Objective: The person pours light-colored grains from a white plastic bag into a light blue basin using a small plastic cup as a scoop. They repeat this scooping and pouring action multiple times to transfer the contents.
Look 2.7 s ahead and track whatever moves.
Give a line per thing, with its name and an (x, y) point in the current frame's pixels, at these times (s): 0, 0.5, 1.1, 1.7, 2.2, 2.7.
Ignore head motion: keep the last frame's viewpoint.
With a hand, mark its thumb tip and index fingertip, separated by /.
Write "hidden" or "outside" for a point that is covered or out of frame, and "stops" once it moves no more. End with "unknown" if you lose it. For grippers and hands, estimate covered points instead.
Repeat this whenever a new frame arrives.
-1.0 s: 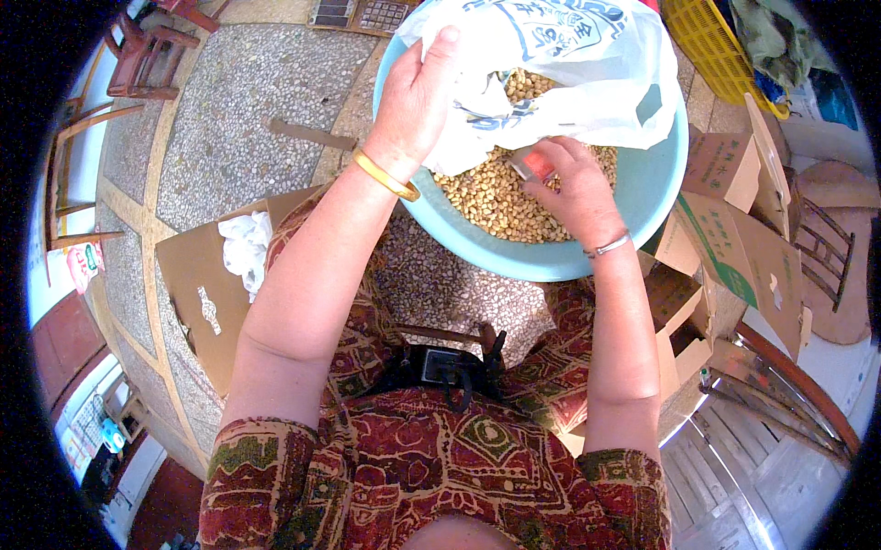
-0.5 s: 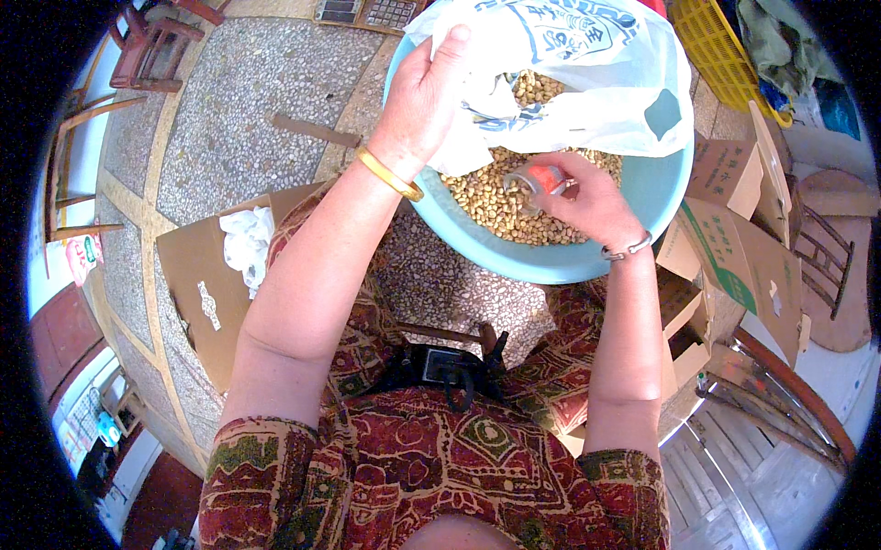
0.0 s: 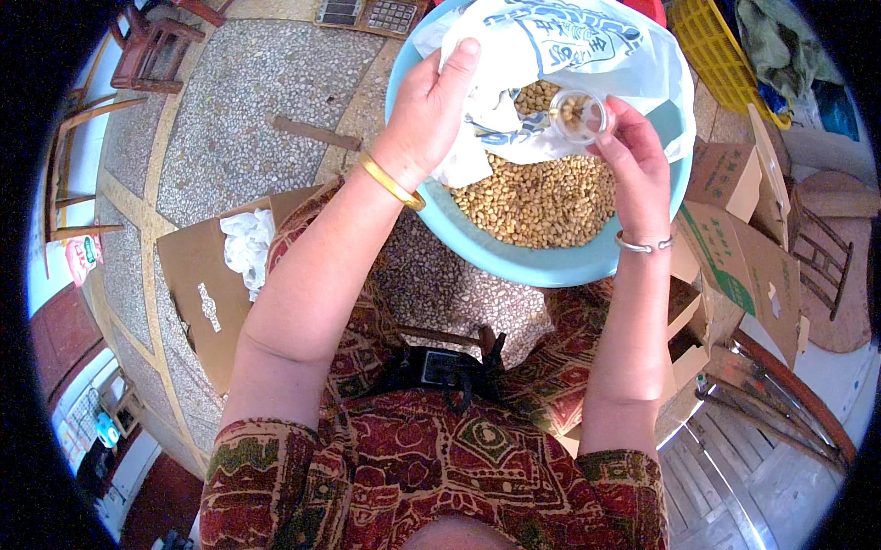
small clear plastic cup with red label: (581, 117) (583, 84) (439, 308) (375, 495) (512, 235) (586, 184)
white plastic bag with blue print: (555, 70) (544, 65) (564, 77) (558, 93) (554, 87) (563, 79)
left hand: (475, 44)/(496, 47) (466, 41)/(493, 48) (460, 33)/(484, 39) (454, 32)/(477, 42) (446, 26)/(465, 42) (455, 25)/(467, 33)
right hand: (597, 138)/(606, 103) (573, 120)/(593, 79) (466, 361)/(460, 306) outside/(485, 480) (533, 272)/(526, 241) (586, 197)/(592, 169)

